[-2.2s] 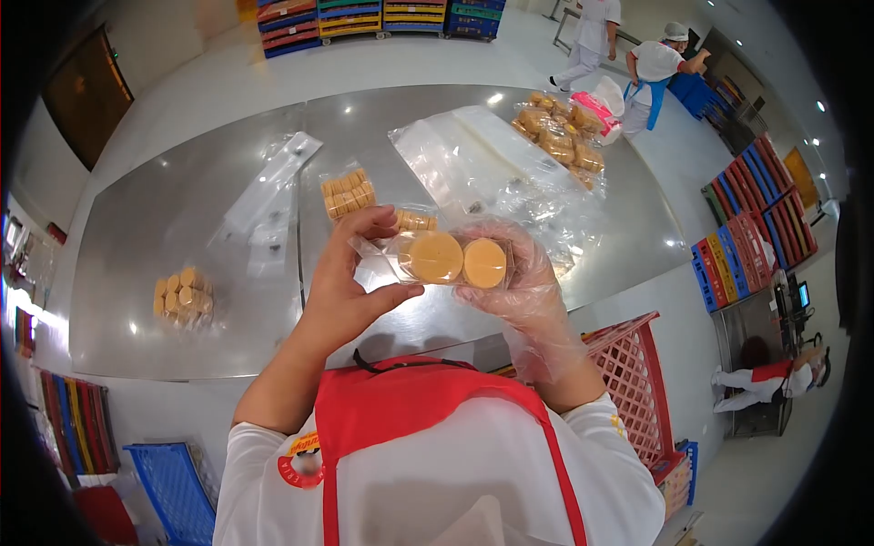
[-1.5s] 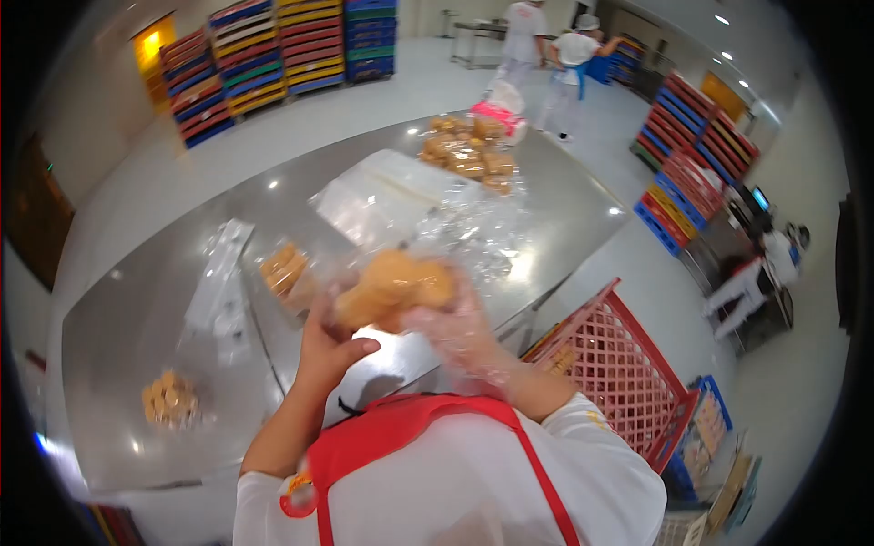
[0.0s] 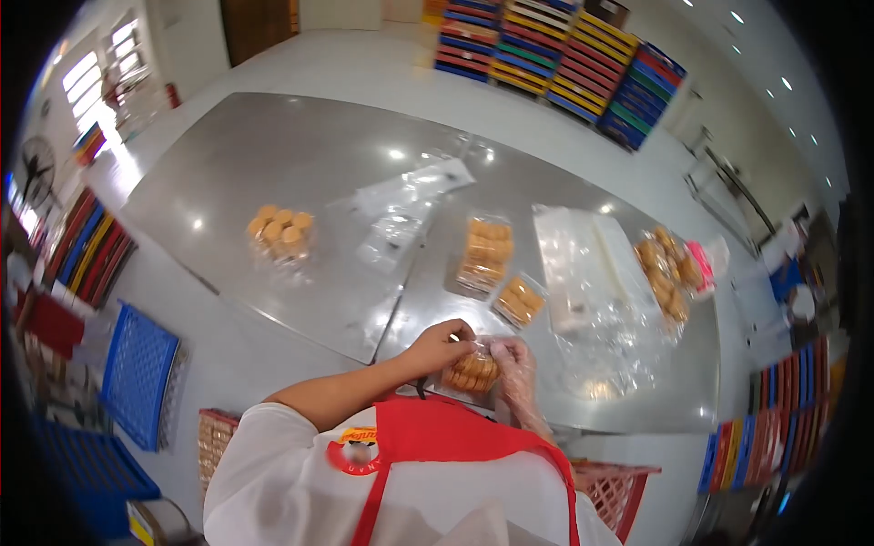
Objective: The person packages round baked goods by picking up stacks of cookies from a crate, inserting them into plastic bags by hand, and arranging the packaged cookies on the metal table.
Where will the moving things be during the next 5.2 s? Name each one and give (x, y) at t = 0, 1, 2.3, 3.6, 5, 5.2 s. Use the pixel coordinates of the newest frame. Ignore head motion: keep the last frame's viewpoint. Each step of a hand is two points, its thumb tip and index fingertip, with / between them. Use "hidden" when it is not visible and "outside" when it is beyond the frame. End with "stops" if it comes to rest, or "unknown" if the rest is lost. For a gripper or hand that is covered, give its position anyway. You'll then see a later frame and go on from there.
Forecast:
small clear pack of round cookies: (471, 370) (451, 363) (465, 375) (484, 330) stops
large clear plastic bag: hidden hidden hidden hidden (495, 333) (545, 343)
left hand: (470, 346)/(468, 342) (454, 330)/(443, 332) (451, 344)/(459, 338) (456, 296)/(455, 281) (438, 312)/(446, 287) (463, 359)/(478, 346)
right hand: (495, 346)/(491, 342) (470, 330)/(470, 333) (495, 362)/(484, 354) (523, 340)/(519, 349) (558, 275)/(547, 273) (609, 282)/(598, 276)

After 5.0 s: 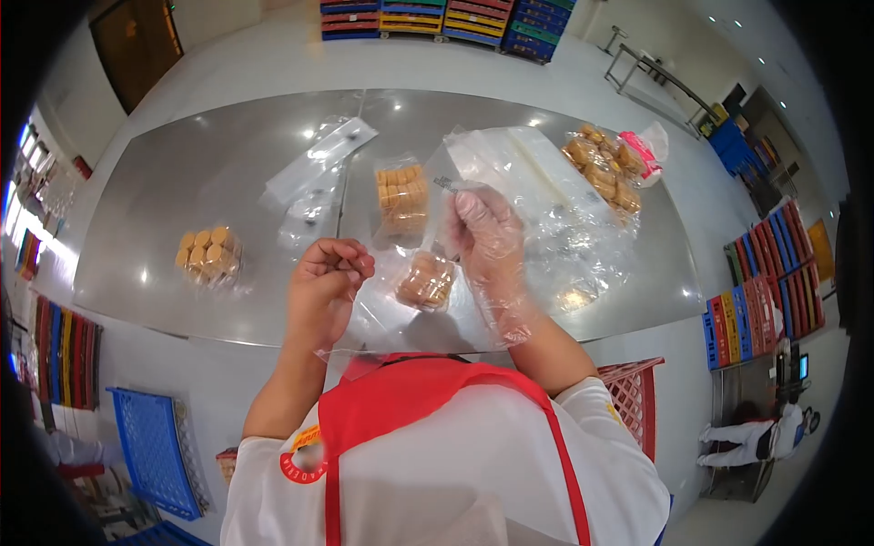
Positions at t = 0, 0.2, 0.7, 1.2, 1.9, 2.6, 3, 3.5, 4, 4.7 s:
large clear plastic bag: (417, 280) (467, 273) (448, 304) (428, 303) (408, 311) (415, 311) (445, 320) (481, 333) (487, 318) (452, 310)
left hand: (353, 277)/(352, 249) (399, 316)/(411, 297) (400, 284)/(415, 266) (368, 268)/(368, 292) (325, 336)/(337, 331) (388, 335)/(390, 326) (426, 314)/(436, 314) (472, 335)/(497, 319) (513, 439)/(551, 445) (383, 181)/(383, 184)
right hand: (463, 198)/(453, 199) (522, 188)/(508, 185) (443, 277)/(446, 266) (388, 301)/(393, 299) (358, 299)/(345, 301) (376, 340)/(353, 273) (458, 300)/(460, 309) (488, 371)/(492, 361) (487, 297)/(489, 281) (485, 396)/(514, 318)

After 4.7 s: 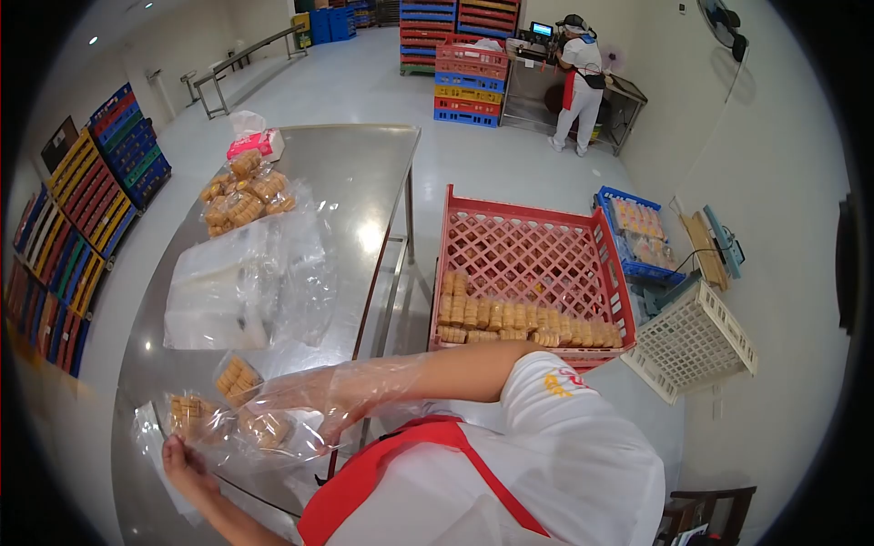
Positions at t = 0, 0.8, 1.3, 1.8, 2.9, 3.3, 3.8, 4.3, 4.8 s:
small clear pack of round cookies: (265, 429) (265, 429) (265, 429) (265, 429) (270, 433) (308, 438) (272, 440) (288, 442) (290, 449)
large clear plastic bag: (294, 416) (317, 416) (322, 414) (255, 454) (263, 453) stops
left hand: (171, 438)/(173, 437) (234, 422)/(237, 420) (222, 440)/(226, 438) (221, 517)/(212, 515) (257, 447)/(254, 452) (274, 439)/(272, 437) (258, 450)/(254, 450) (259, 446)/(255, 442) (258, 452)/(252, 452)
right hand: (323, 457)/(260, 409) (291, 461)/(245, 434) (302, 451)/(268, 447) (250, 455)/(222, 450) (276, 409)/(277, 407) (265, 417)/(268, 415) (263, 426)/(264, 422) (270, 416)/(271, 415) (266, 426)/(265, 425)

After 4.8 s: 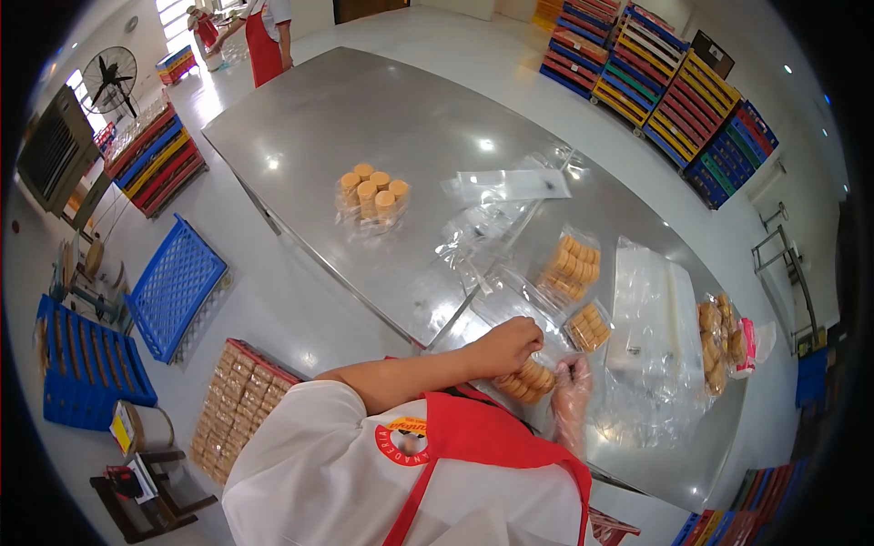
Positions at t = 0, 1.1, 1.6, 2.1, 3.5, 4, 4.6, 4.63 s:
small clear pack of round cookies: (527, 379) (536, 379) (549, 379) (584, 402) (582, 307) (608, 261) (545, 282) (542, 285)
large clear plastic bag: (505, 308) (505, 308) (505, 308) (524, 298) (540, 292) (597, 298) (565, 284) (566, 284)
left hand: (539, 350)/(540, 342) (503, 370)/(519, 366) (533, 361)/(540, 361) (568, 356)/(574, 334) (551, 345)/(588, 318) (561, 397)/(617, 372) (529, 237)/(551, 202) (527, 239)/(552, 203)
right hand: (558, 366)/(560, 367) (540, 383)/(533, 373) (536, 391)/(556, 364) (581, 404)/(580, 375) (561, 330)/(575, 298) (591, 268)/(614, 243) (543, 282)/(573, 255) (541, 283)/(570, 255)

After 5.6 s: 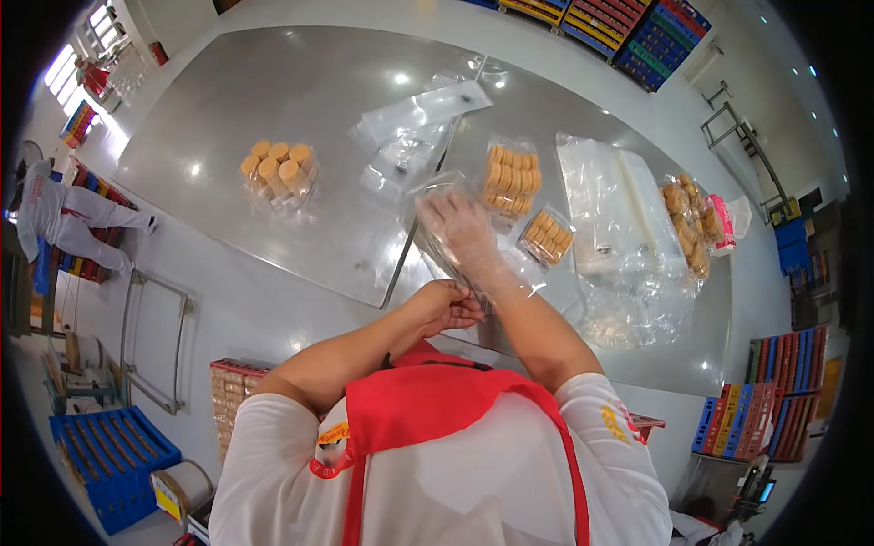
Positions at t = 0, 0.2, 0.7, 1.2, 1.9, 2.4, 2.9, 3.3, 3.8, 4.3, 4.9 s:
small clear pack of round cookies: (440, 213) (439, 210) (444, 216) (484, 211) stops
small clear pack of round cookies: (548, 238) (548, 238) (548, 238) (548, 238) (557, 232) (587, 251) (555, 303) (548, 310) (541, 290) (541, 302) (539, 314)
large clear plastic bag: (457, 246) (459, 245) (465, 254) (508, 258) (546, 257) stops
left hand: (466, 287)/(473, 296) (465, 289)/(472, 293) (470, 295)/(472, 299) (486, 302)/(485, 306) (473, 296)/(470, 302) (477, 290)/(476, 292) (577, 330)/(571, 236) (554, 282)/(559, 265) (540, 264)/(543, 254) (546, 269)/(543, 266) (554, 270)/(548, 276)
right hand: (441, 221)/(425, 201) (438, 218)/(426, 195) (461, 252)/(462, 248) (503, 241)/(506, 240) (573, 243)/(583, 232) (610, 243)/(602, 220) (611, 295)/(611, 251) (594, 287)/(587, 283) (583, 282)/(584, 279) (582, 287)/(583, 284) (592, 285)/(585, 282)

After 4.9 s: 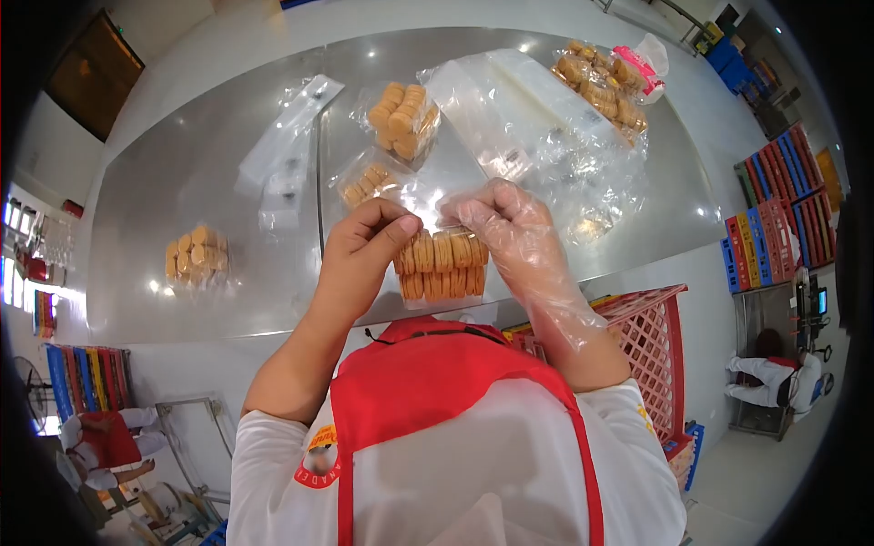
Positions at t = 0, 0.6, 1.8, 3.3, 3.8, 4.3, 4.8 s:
small clear pack of round cookies: (441, 263) (435, 325) (426, 327) (543, 293) (539, 245) (493, 243) (415, 239)
large clear plastic bag: (403, 205) (403, 205) (403, 205) (431, 218) (422, 210) (415, 222) (421, 244)
left hand: (410, 218)/(413, 225) (418, 290)/(402, 299) (392, 298)/(408, 294) (485, 260)/(505, 240) (440, 245)/(460, 215) (462, 255)/(476, 209) (492, 298)/(498, 237)
right hand: (462, 210)/(456, 210) (437, 278)/(441, 289) (442, 285)/(430, 287) (568, 288)/(556, 260) (557, 258)/(545, 213) (480, 265)/(484, 223) (436, 237)/(422, 232)

